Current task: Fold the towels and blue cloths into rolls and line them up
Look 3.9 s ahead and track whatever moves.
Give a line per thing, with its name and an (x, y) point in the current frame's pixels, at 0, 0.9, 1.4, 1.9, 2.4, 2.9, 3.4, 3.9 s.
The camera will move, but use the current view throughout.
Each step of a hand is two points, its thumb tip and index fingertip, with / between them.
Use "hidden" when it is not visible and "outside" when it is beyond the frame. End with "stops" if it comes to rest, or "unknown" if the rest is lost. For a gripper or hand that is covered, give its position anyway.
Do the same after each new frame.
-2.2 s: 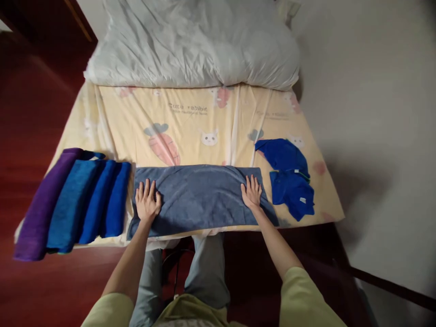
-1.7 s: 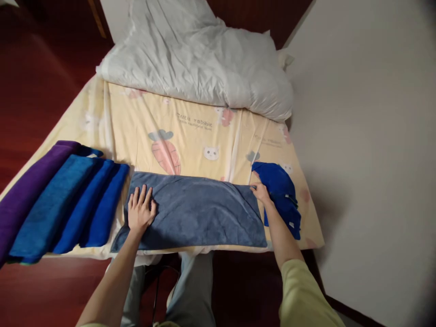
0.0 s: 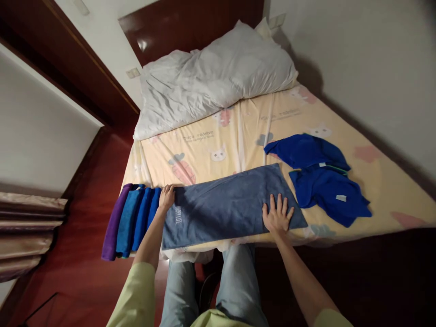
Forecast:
left hand: (174, 192)/(175, 186) (182, 226)/(179, 214) (186, 242)/(186, 230) unknown
right hand: (266, 206)/(272, 195) (266, 207)/(273, 196) (266, 213)/(272, 202) (253, 249)/(254, 235) (248, 249)/(251, 233) (249, 250)/(250, 232) stops

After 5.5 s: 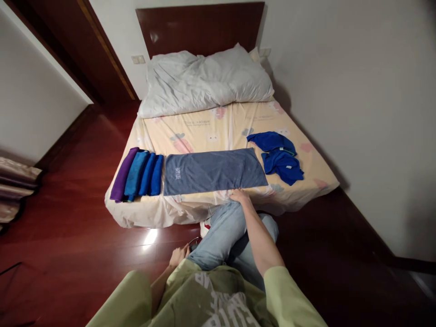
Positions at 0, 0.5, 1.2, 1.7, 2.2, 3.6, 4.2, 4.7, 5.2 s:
grey-blue towel with white lettering: (214, 171) (214, 171) (214, 171) (214, 171) (214, 172) (215, 173) (214, 161) (218, 127) (205, 141)
right hand: (230, 195)/(233, 193) (215, 191)/(216, 189) (216, 191)/(217, 191) (214, 187)/(216, 190) (214, 188)/(216, 192) (217, 187)/(216, 191) (233, 171)/(232, 178) (271, 97)/(272, 103) (254, 106)/(261, 103)

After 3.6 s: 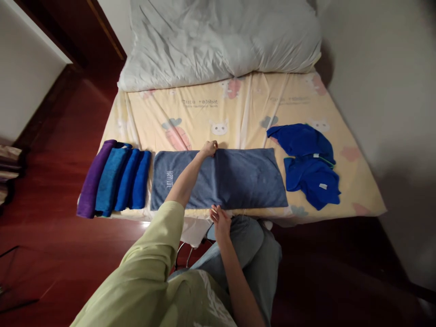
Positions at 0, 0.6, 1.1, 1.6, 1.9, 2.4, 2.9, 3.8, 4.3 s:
grey-blue towel with white lettering: (217, 178) (215, 178) (230, 161) (197, 187) (193, 186) (189, 201) (185, 164) (195, 175) (196, 176)
left hand: (216, 148)/(218, 147) (214, 113)/(211, 114) (40, 47)/(78, 27) outside/(41, 97) (13, 109)/(53, 102) (56, 164)/(73, 153) (103, 114)/(105, 113) (165, 200)/(163, 198) (161, 203)/(161, 201)
right hand: (218, 206)/(216, 209) (247, 214)/(243, 217) unknown

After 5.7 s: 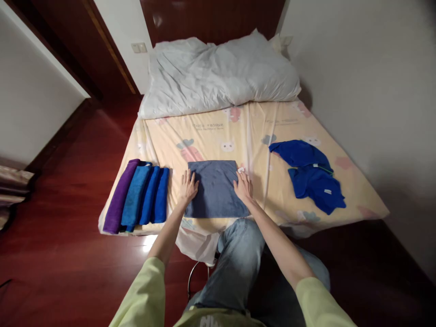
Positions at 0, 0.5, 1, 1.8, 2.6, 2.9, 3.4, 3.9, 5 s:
left hand: (198, 181)/(195, 173) (205, 169)/(199, 161) (217, 181)/(213, 171) (206, 205)/(204, 193) (191, 218)/(196, 207) (187, 214)/(192, 206) (187, 212)/(191, 206) (187, 212)/(190, 206) (187, 206)/(188, 206)
right hand: (235, 181)/(235, 172) (226, 170)/(230, 162) (215, 182)/(216, 172) (229, 200)/(228, 189) (244, 216)/(236, 208) (249, 211)/(241, 207) (248, 211)/(239, 205) (250, 209)/(242, 204) (245, 201)/(246, 205)

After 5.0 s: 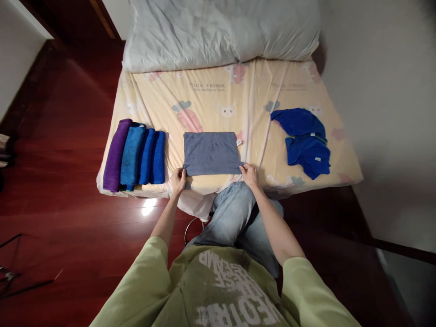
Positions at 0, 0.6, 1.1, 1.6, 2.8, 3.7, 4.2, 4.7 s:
right hand: (240, 166)/(240, 170) (239, 166)/(240, 169) (242, 165)/(240, 161) (238, 172)/(233, 166) (241, 165)/(237, 161) (239, 167)/(240, 162) (239, 167)/(240, 161) (241, 166)/(239, 165)

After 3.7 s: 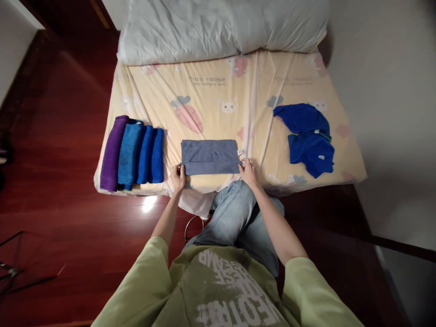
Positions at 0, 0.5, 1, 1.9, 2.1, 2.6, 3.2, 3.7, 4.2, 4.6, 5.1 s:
grey-blue towel with white lettering: (210, 157) (210, 158) (210, 158) (209, 157) (210, 163) (210, 164) (210, 168) (210, 169) (209, 168) (208, 166) (209, 158)
left hand: (182, 166)/(182, 166) (181, 167)/(182, 166) (182, 167)/(180, 166) (184, 175)/(189, 165) (182, 179)/(190, 171) (181, 171)/(180, 169) (182, 171)/(182, 173) (182, 175)/(182, 170) (185, 182)/(187, 169) (182, 175)/(184, 166) (182, 159)/(182, 159)
right hand: (240, 165)/(240, 160) (240, 166)/(241, 159) (242, 165)/(240, 164) (239, 171)/(230, 164) (242, 173)/(233, 168) (240, 168)/(238, 163) (238, 170)/(238, 164) (241, 171)/(236, 169) (235, 176)/(230, 170) (236, 173)/(230, 165) (235, 159)/(236, 155)

